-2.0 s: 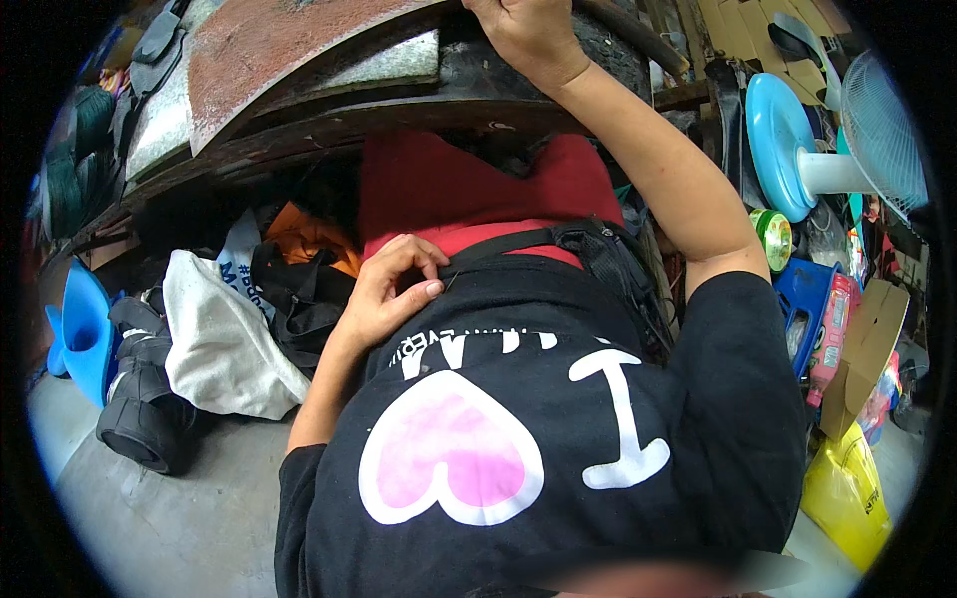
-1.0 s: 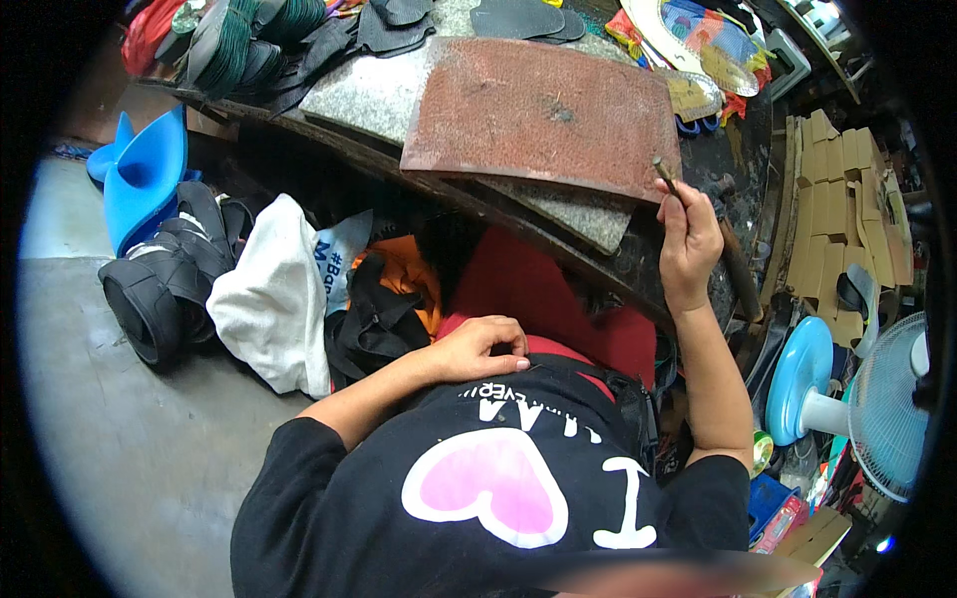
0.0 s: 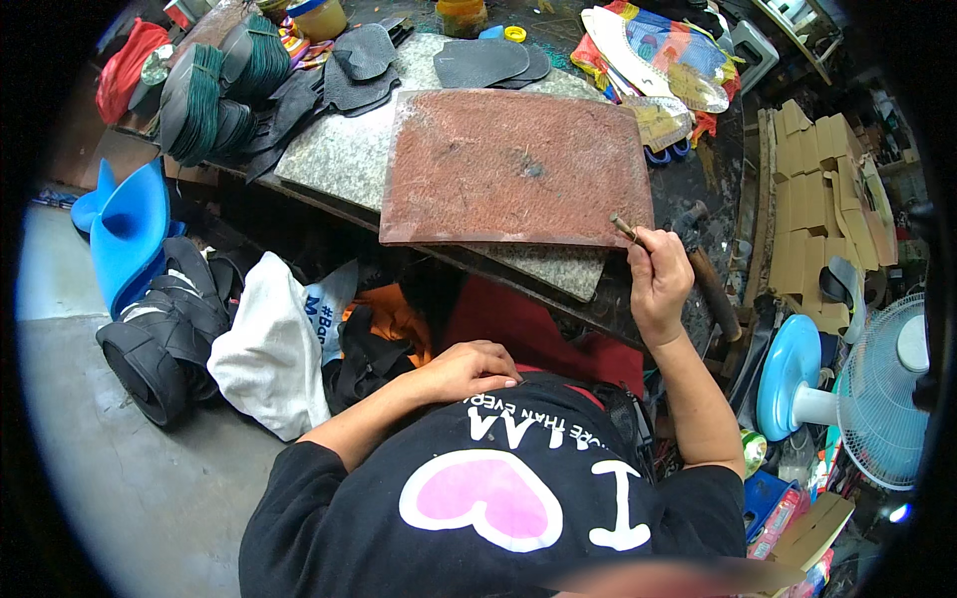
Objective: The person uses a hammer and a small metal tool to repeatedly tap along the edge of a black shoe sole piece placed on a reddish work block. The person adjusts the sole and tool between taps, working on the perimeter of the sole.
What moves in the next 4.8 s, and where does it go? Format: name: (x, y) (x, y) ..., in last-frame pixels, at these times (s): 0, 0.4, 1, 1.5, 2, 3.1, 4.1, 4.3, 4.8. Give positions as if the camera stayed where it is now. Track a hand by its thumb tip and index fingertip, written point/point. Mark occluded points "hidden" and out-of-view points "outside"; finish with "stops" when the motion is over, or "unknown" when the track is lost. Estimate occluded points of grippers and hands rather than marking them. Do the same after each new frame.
small metal punch: (630, 233) (627, 232) (634, 227) (625, 227) (584, 174) (495, 135) (452, 152) (444, 149) (444, 150)
black leather sole piece: (481, 63) (481, 63) (481, 63) (481, 63) (481, 63) outside (565, 156) (562, 154) (584, 163)
left hand: (512, 386)/(514, 377) (469, 392)/(468, 398) (430, 400)/(434, 394) (486, 210)/(497, 177) (592, 194)/(602, 167) (503, 127)/(503, 138) (451, 143)/(462, 146) (441, 140)/(454, 142) (439, 140)/(455, 144)
right hand: (630, 242)/(635, 231) (630, 243)/(633, 231) (636, 235)/(637, 225) (628, 237)/(631, 225) (599, 192)/(599, 184) outside (602, 157)/(614, 125) (585, 192)/(593, 138) (625, 170)/(634, 143)

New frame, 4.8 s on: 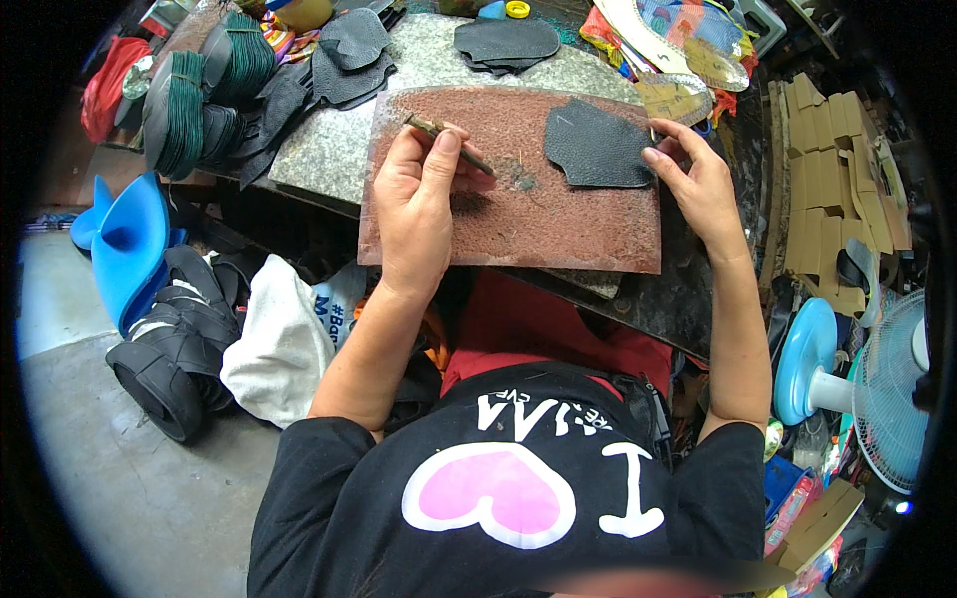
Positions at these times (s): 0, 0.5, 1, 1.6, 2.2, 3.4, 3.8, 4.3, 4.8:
small metal punch: (450, 144) (450, 143) (450, 144) (449, 145) (472, 134) (556, 72) (579, 73) (606, 74) (599, 74)
cobbler's hammer: (736, 284) (736, 284) (736, 284) (736, 284) (736, 284) (736, 284) (725, 232) (811, 97) (698, 92)
left hand: (443, 133)/(461, 135) (443, 135)/(464, 126) (445, 136)/(463, 120) (441, 138)/(460, 116) (478, 125)/(489, 105) (562, 76)/(559, 69) (586, 78)/(580, 64) (597, 81)/(595, 67) (595, 83)/(590, 72)
right hand: (645, 154)/(653, 124) (663, 147)/(667, 117) (664, 148)/(670, 123) (662, 147)/(663, 126) (661, 145)/(660, 129) (681, 163)/(691, 138) (726, 253)/(741, 229) (777, 117)/(775, 72) (717, 111)/(721, 67)

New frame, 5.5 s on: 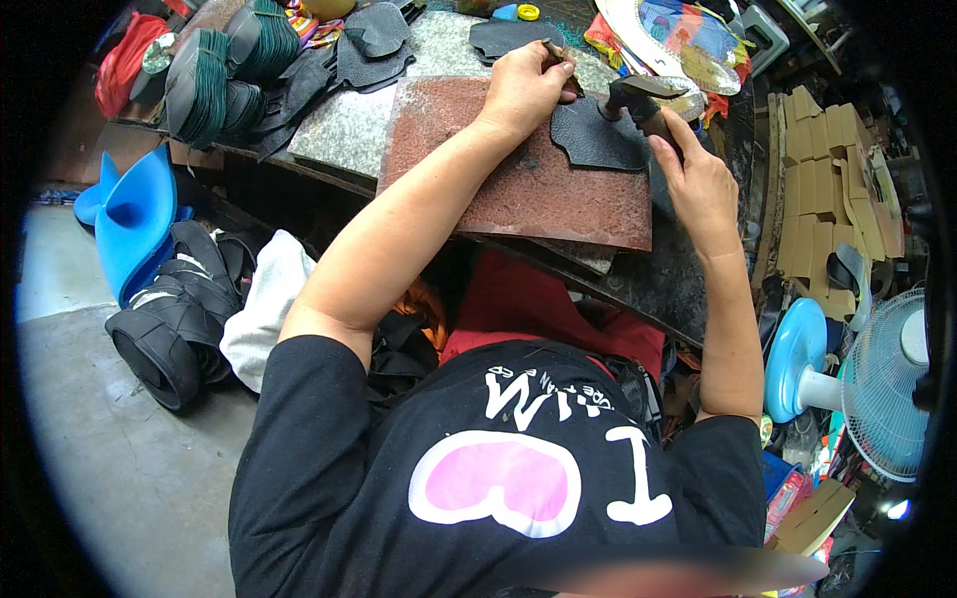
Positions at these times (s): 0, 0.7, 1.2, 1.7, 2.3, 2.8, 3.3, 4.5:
small metal punch: (564, 67) (598, 71) (573, 69) (614, 73) (578, 71) (614, 73) (579, 70) (592, 73)
cobbler's hammer: (646, 111) (688, 96) (654, 112) (830, 108) (660, 115) (836, 121) (661, 115) (772, 86)
left hand: (571, 63)/(571, 67) (601, 82)/(591, 73) (580, 66)/(579, 67) (603, 81)/(601, 77) (583, 64)/(583, 65) (611, 83)/(604, 72) (584, 64)/(585, 64) (596, 71)/(591, 67)
right hand: (654, 139)/(665, 116) (691, 128)/(702, 97) (664, 145)/(674, 122) (811, 122)/(785, 109) (668, 150)/(677, 123) (803, 133)/(805, 94) (670, 150)/(680, 127) (761, 144)/(766, 110)

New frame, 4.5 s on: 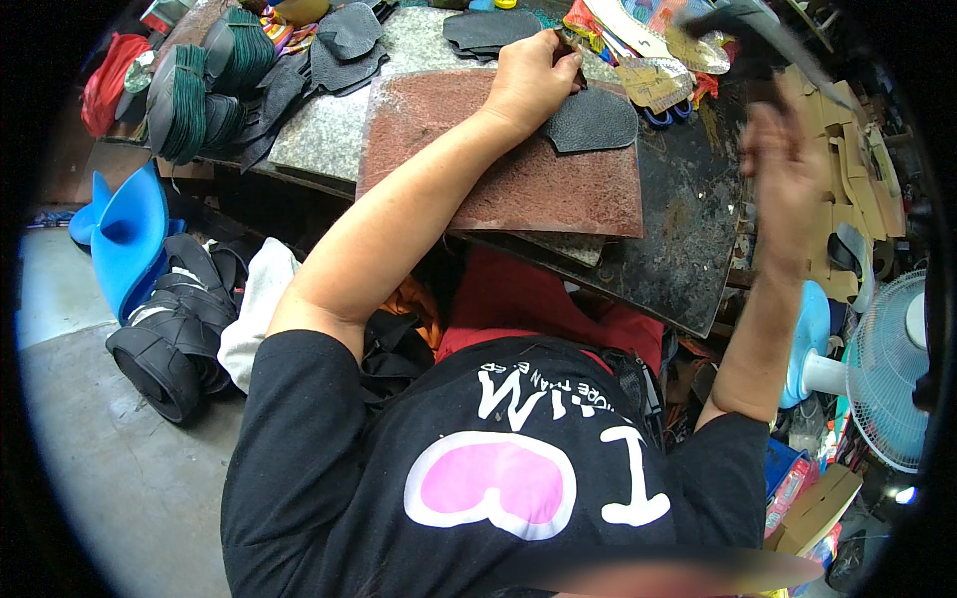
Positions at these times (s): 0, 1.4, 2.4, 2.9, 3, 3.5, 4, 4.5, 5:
small metal punch: (573, 58) (576, 60) (584, 62) (604, 62) (612, 65) (593, 57) (593, 60) stops
cobbler's hammer: (760, 60) (667, 96) (708, 79) (695, 100) (728, 82) (661, 114) (749, 76) (669, 115) (762, 84)
left hand: (576, 56)/(571, 52) (583, 57)/(580, 54) (589, 59)/(585, 54) (603, 69)/(595, 64) (608, 71)/(602, 64) (593, 59)/(591, 54) (602, 62)/(595, 55) (607, 65)/(601, 60) (610, 67)/(603, 60)
right hand: (752, 123)/(756, 87) (682, 131)/(692, 100) (715, 126)/(726, 91) (696, 135)/(711, 108) (731, 123)/(740, 94) (669, 144)/(682, 117) (750, 123)/(755, 94) (681, 150)/(692, 121) (762, 134)/(759, 106)

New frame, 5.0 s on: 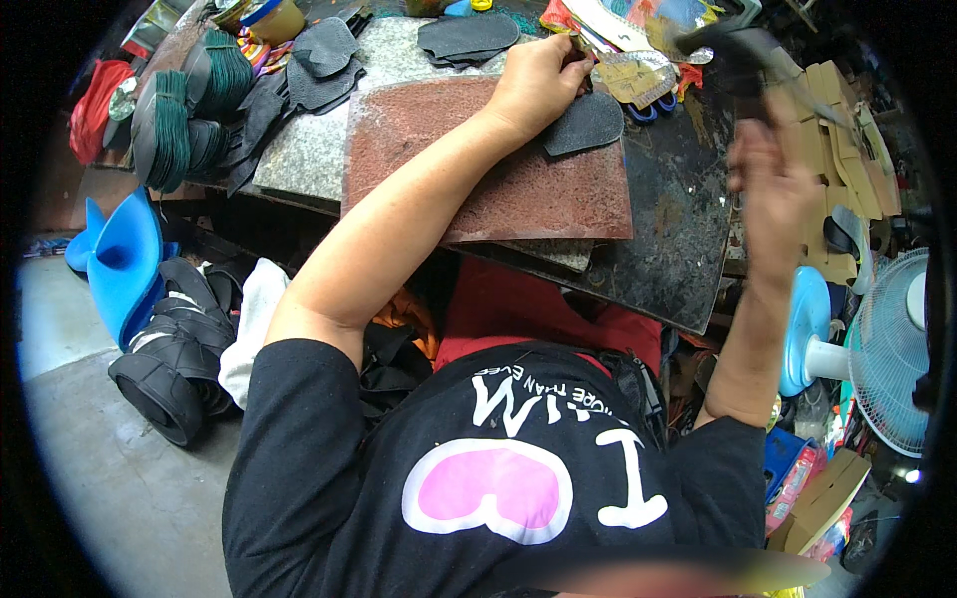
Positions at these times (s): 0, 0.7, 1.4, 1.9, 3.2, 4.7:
small metal punch: (579, 60) (576, 57) (611, 64) (586, 62) (493, 15) (616, 104)
cobbler's hammer: (746, 72) (653, 119) (697, 99) (658, 125) (655, 138) (669, 161)
left hand: (589, 64)/(582, 57) (584, 52)/(583, 54) (614, 72)/(603, 66) (594, 62)/(589, 59) (501, 8)/(506, 11) (605, 119)/(608, 93)
right hand: (749, 125)/(744, 95) (658, 154)/(671, 124) (696, 143)/(704, 117) (670, 166)/(684, 139) (657, 168)/(669, 146) (662, 180)/(677, 168)

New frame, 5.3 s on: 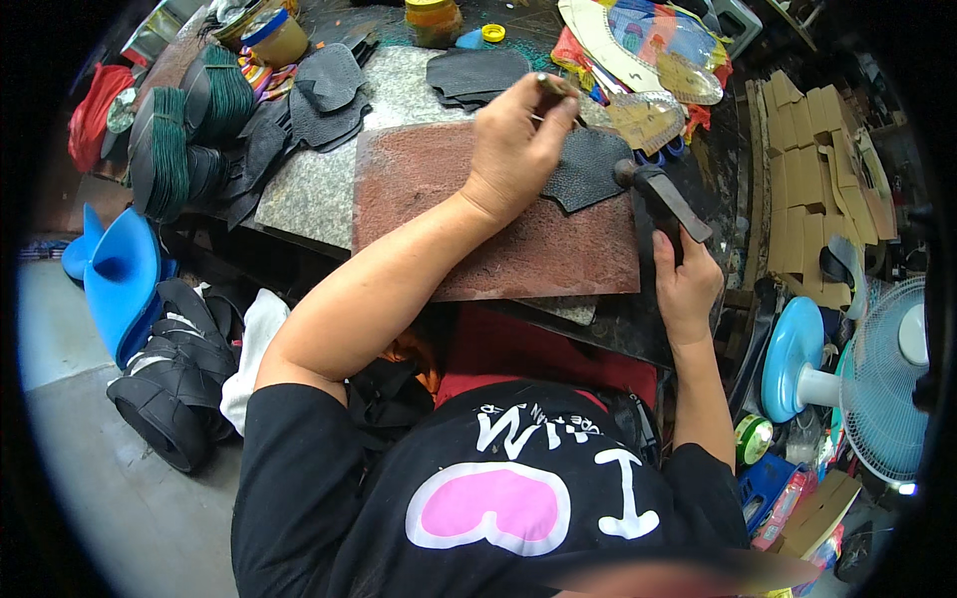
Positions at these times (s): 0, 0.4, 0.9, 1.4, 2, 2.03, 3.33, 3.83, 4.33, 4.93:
small metal punch: (561, 99) (532, 85) stops
cobbler's hammer: (662, 206) (658, 202) (652, 203) (721, 205) (701, 233) (701, 232) (668, 227) stops
left hand: (569, 106)/(569, 95) (538, 79)/(540, 79) (542, 86)/(542, 82) stops
right hand: (660, 232)/(675, 198) (656, 231)/(672, 196) (654, 229)/(674, 195) (715, 236)/(730, 212) (699, 253)/(714, 226) (699, 253)/(714, 226) (663, 187)/(659, 177) (653, 197)/(657, 189) (666, 198)/(663, 192) (662, 200)/(658, 184)

